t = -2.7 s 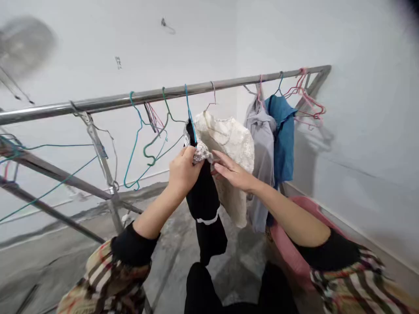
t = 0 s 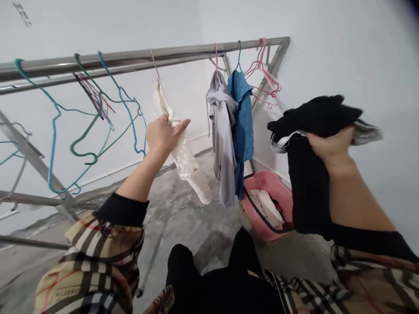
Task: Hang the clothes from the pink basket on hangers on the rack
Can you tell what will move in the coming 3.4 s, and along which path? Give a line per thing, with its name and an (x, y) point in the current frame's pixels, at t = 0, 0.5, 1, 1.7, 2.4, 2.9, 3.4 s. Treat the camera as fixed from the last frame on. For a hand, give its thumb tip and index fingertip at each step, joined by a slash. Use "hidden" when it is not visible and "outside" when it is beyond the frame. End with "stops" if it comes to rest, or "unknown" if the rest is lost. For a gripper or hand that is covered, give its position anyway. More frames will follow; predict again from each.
black garment with white trim: (314, 153) (283, 207) stops
white lace top: (183, 155) (181, 165) (185, 156) (181, 170) (233, 217) (316, 180) (293, 204)
light grey jacket: (223, 135) (223, 135) (223, 135) (223, 135) (223, 135) (224, 145) (223, 138)
pale pink wire hanger: (158, 78) (160, 82) (157, 81) (161, 92) stops
left hand: (188, 122)/(171, 126) (164, 104)/(167, 115) (163, 123)/(160, 125) (176, 149)/(179, 140) (236, 172)/(238, 157) (235, 108)/(228, 85) (227, 101)/(219, 107)
right hand: (301, 125)/(300, 123) (237, 200)/(234, 198) (215, 200)/(210, 194) (176, 169)/(183, 137) (237, 203)/(233, 195) (331, 140)/(338, 134) (238, 155)/(237, 141)

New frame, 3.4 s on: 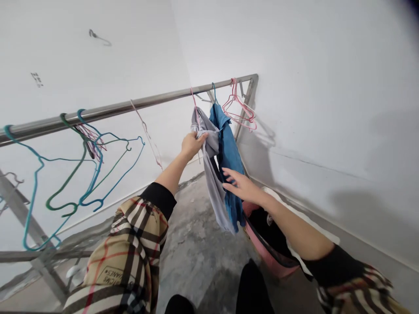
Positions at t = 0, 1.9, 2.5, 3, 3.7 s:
left hand: (208, 134)/(202, 138) (200, 131)/(199, 129) (201, 124)/(199, 133) (207, 139)/(203, 145) (196, 148)/(194, 146)
right hand: (223, 185)/(222, 169) (197, 131)/(197, 132) (200, 124)/(200, 126) (199, 123)/(200, 127) (223, 146)/(218, 139)

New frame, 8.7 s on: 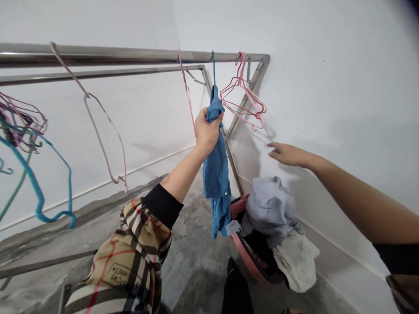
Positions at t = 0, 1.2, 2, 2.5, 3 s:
blue ruffled dress: (217, 166) outside outside hidden hidden
left hand: (220, 114)/(219, 112) outside outside unknown
right hand: (266, 141)/(267, 136) (203, 311)/outside outside unknown

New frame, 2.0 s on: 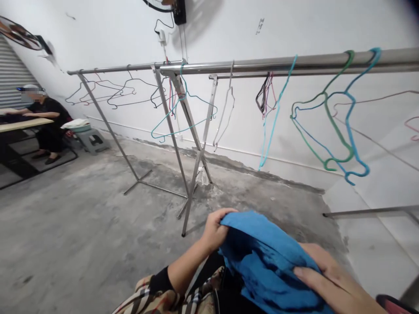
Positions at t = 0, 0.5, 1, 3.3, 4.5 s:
blue ruffled dress: (268, 262) (186, 239) (184, 241) (314, 287) (301, 287)
turquoise wire hanger: (185, 113) (185, 113) (194, 113) hidden (331, 280)
left hand: (228, 223)/(237, 215) (180, 218)/(182, 228) (173, 227)/(174, 234) (286, 242)/(283, 236) (311, 259)/(305, 254)
right hand: (293, 267)/(284, 264) (196, 193)/(188, 187) (156, 106)/(152, 110) unknown

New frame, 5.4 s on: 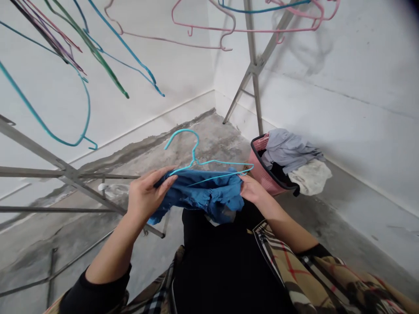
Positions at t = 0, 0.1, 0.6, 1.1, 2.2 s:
blue ruffled dress: (203, 194) (205, 193) (206, 196) (201, 201) (160, 234)
turquoise wire hanger: (200, 168) (196, 169) (189, 183) (191, 185) (131, 201)
left hand: (175, 177)/(175, 169) (172, 180)/(172, 172) (168, 196)/(171, 190) (172, 195)/(173, 189) (156, 216)/(154, 198)
right hand: (235, 175)/(233, 176) (237, 174)/(233, 175) (245, 162)/(244, 157) (243, 190)/(236, 184) (168, 225)/(162, 222)

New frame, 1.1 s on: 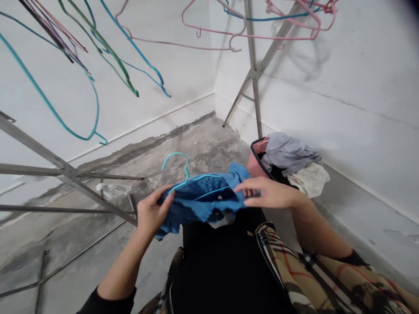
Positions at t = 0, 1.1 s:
blue ruffled dress: (203, 200) (162, 232)
turquoise wire hanger: (193, 184) (134, 198)
left hand: (174, 194)/(174, 188) (160, 213)/(157, 196)
right hand: (245, 189)/(238, 183) (171, 223)/(164, 220)

